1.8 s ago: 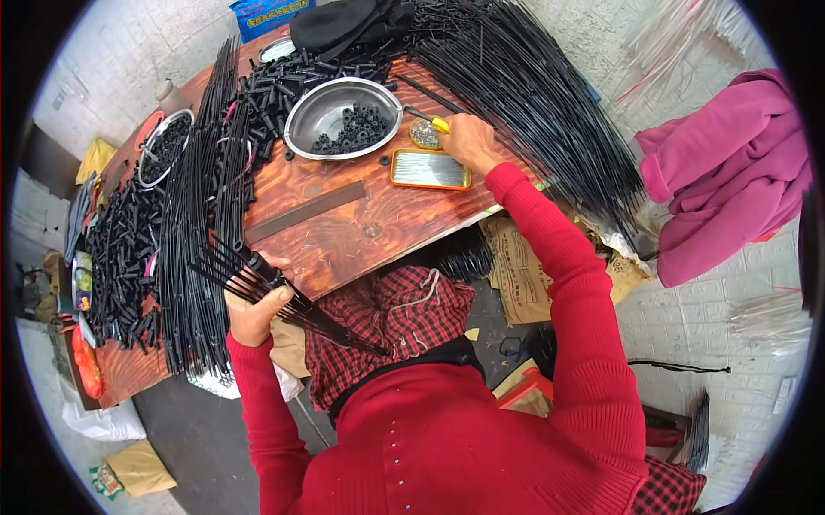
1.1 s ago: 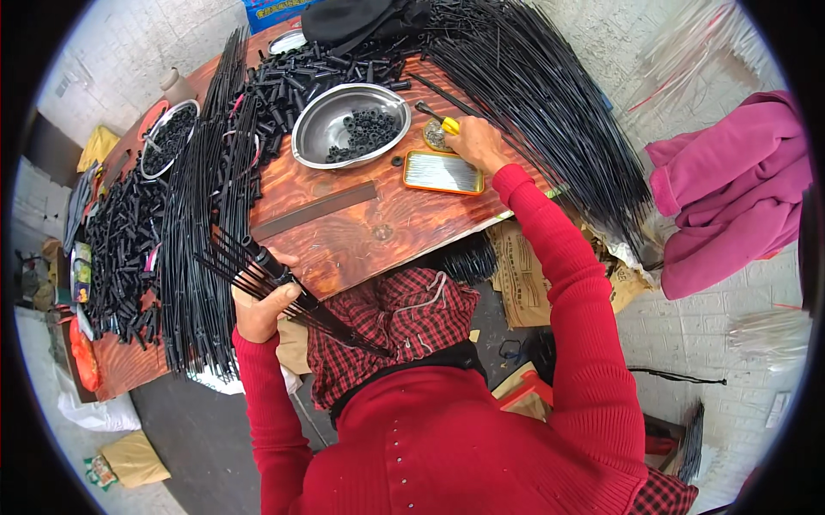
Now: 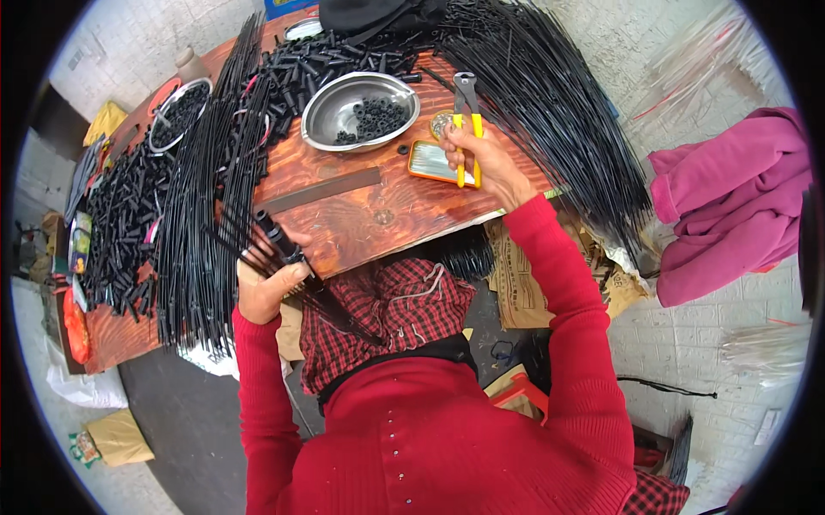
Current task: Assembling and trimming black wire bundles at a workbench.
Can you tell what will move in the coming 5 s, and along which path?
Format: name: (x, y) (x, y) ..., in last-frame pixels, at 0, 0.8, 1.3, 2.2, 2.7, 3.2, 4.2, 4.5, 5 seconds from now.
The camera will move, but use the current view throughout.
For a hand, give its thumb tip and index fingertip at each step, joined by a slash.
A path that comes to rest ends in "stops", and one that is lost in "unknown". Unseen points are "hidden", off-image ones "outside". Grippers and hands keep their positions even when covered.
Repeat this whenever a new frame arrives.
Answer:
black umbrella rib bundle with plastic runner: (299, 270) (308, 255) (309, 255) (306, 248) (309, 247) (310, 246) (307, 246) (299, 243) (298, 246)
yellow-handled end-cutting pliers: (467, 126) (360, 213) (366, 208) (367, 210) (356, 205) (356, 202) (354, 205) (376, 237) (369, 246)
left hand: (305, 270)/(297, 239) (330, 255)/(318, 233) (336, 261)/(325, 231) (322, 250)/(320, 216) (314, 250)/(318, 204) (319, 248)/(320, 204) (307, 251)/(325, 205) (288, 242)/(318, 204) (285, 243)/(319, 217)
right hand: (447, 128)/(445, 135) (339, 248)/(341, 254) (342, 256)/(349, 249) (338, 240)/(340, 231) (327, 224)/(328, 231) (329, 223)/(330, 232) (332, 223)/(331, 237) (367, 244)/(373, 257) (366, 259)/(374, 266)

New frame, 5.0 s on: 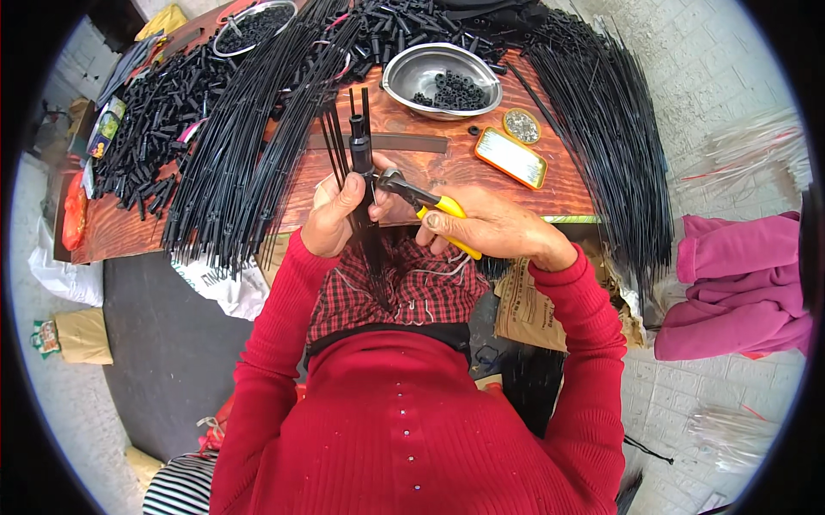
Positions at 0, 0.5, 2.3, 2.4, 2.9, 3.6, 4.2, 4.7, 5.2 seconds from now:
black umbrella rib bundle with plastic runner: (361, 183) (361, 183) (348, 178) (348, 178) (356, 183) (348, 196) (344, 192) (336, 208) (336, 207)
yellow-handled end-cutting pliers: (432, 206) (431, 207) (427, 178) (424, 178) (423, 183) (416, 186) (387, 185) (390, 204) (386, 219)
left hand: (352, 175)/(388, 163) (355, 177)/(389, 165) (328, 161)/(371, 159) (330, 161)/(372, 161) (347, 173)/(381, 171) (329, 163)/(372, 161) (357, 196)/(362, 154) (354, 217)/(353, 156) (357, 220)/(359, 154)
right hand: (427, 217)/(427, 227) (422, 219)/(425, 230) (419, 189)/(427, 183) (418, 189)/(430, 184) (422, 196)/(438, 183) (390, 198)/(400, 217) (363, 197)/(365, 193) (373, 210)/(371, 216) (382, 232)/(372, 223)

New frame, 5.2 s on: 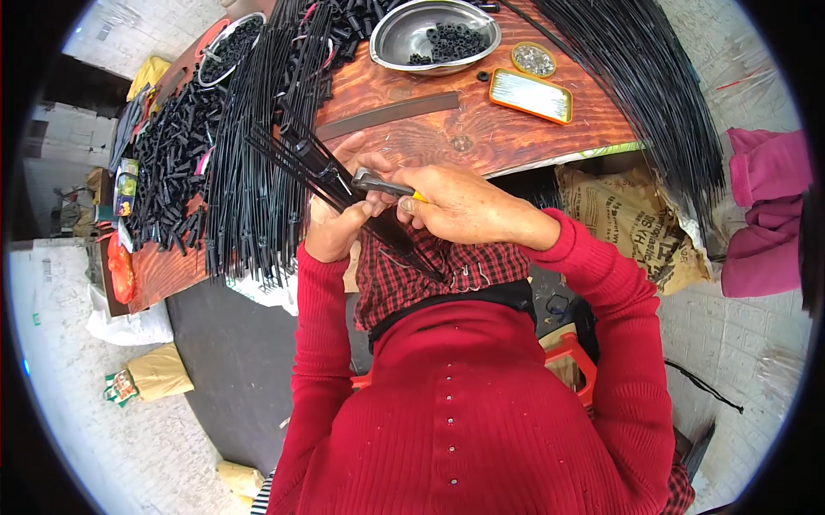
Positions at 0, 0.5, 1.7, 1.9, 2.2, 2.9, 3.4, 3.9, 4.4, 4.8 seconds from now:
black umbrella rib bundle with plastic runner: (352, 196) (358, 188) (363, 179) (366, 179) (365, 183) (368, 200) (355, 200) (352, 208) stops
yellow-handled end-cutting pliers: (407, 193) (408, 184) (427, 179) (432, 186) (429, 181) (436, 187) (422, 194) (443, 232) (427, 219) (433, 218)
left hand: (375, 203)/(361, 136) (391, 192)/(369, 133) (395, 190)/(370, 128) (395, 194)/(375, 129) (394, 197)/(385, 141) (393, 217)/(389, 159) (356, 192)/(347, 147) (357, 218)/(352, 182) (358, 219)/(349, 176) (368, 216)/(355, 172)
right hand: (405, 209)/(395, 201) (420, 195)/(416, 182) (435, 190)/(430, 189) (435, 189)/(426, 190) (444, 185)/(432, 178) (421, 198)/(431, 187) (401, 209)/(422, 205) (404, 223)/(424, 260) (431, 240)/(435, 217) (443, 237)/(455, 227)

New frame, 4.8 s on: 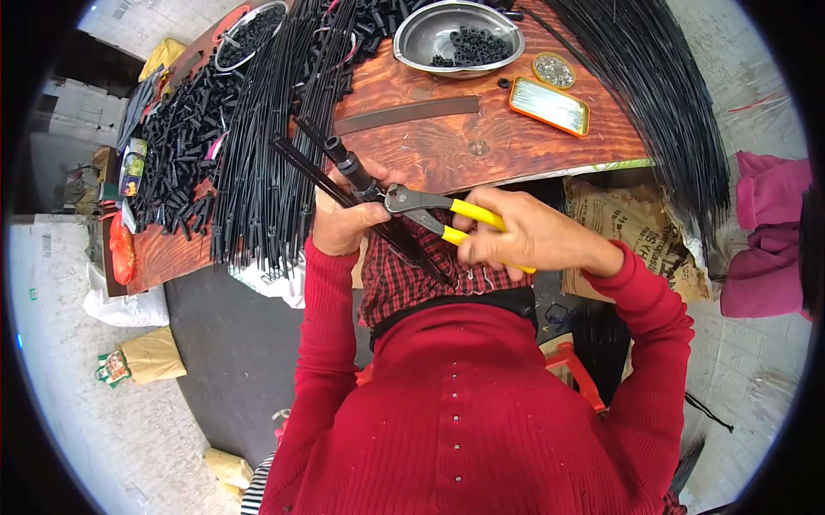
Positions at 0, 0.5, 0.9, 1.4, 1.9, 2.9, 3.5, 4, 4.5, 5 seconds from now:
black umbrella rib bundle with plastic runner: (370, 200) (374, 198) (381, 201) (387, 195) (382, 193) (370, 192) (377, 195) (385, 203) (374, 204) (361, 205)
yellow-handled end-cutting pliers: (452, 219) (456, 217) (461, 228) (463, 217) (461, 202) (453, 201) (464, 197) (469, 200) (442, 200) (435, 206)
left hand: (387, 212)/(376, 167) (392, 219)/(381, 171) (397, 223)/(391, 172) (400, 210)/(397, 165) (401, 207)/(397, 162) (378, 196)/(378, 151) (370, 197)/(404, 158) (385, 204)/(415, 173) (363, 194)/(388, 157) (339, 199)/(376, 152)
right hand: (463, 238)/(473, 229) (476, 220)/(481, 248) (483, 198)/(485, 271) (484, 250)/(475, 256) (486, 218)/(463, 220) (457, 211)/(464, 228) (470, 207)/(487, 225) (486, 212)/(504, 228) (449, 216)/(467, 213) (439, 219)/(459, 233)

